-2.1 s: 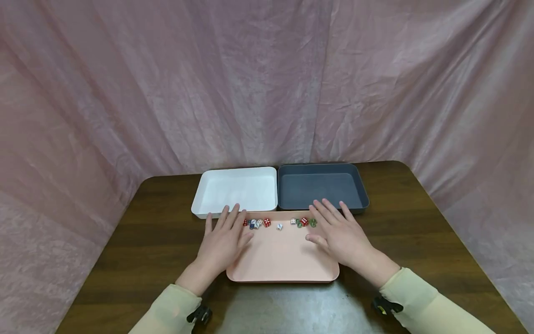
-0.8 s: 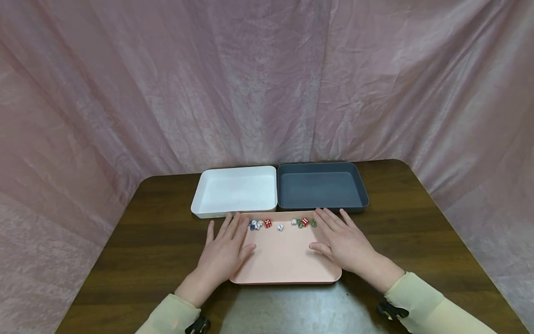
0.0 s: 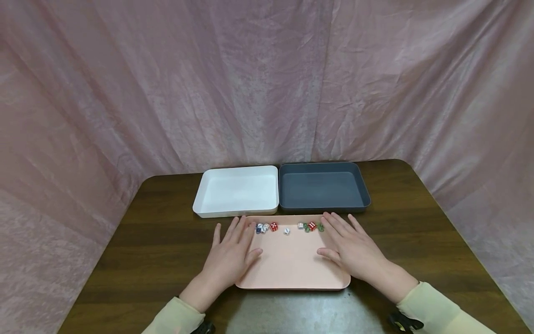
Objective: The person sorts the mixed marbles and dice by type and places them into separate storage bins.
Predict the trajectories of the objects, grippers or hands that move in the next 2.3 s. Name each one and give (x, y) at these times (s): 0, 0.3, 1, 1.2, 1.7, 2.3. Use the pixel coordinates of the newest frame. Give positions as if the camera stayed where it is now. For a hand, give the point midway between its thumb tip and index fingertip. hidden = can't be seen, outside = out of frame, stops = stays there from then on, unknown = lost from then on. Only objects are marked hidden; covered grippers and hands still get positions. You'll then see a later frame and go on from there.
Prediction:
left hand: (256, 235) (257, 236) (252, 221) stops

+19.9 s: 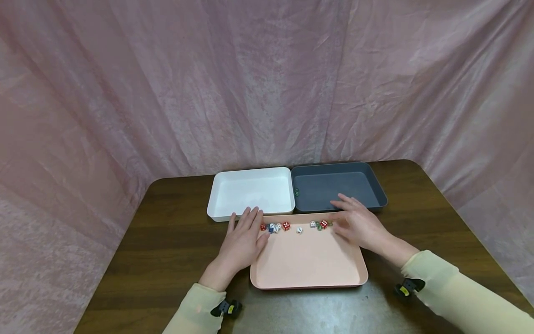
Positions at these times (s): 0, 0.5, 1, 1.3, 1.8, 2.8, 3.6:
green marble: (330, 224) (330, 224) (330, 224) (330, 225) (330, 221) (326, 208) (318, 199)
right hand: (328, 224) (327, 225) (328, 226) (329, 226) (328, 223) (324, 210) (316, 201)

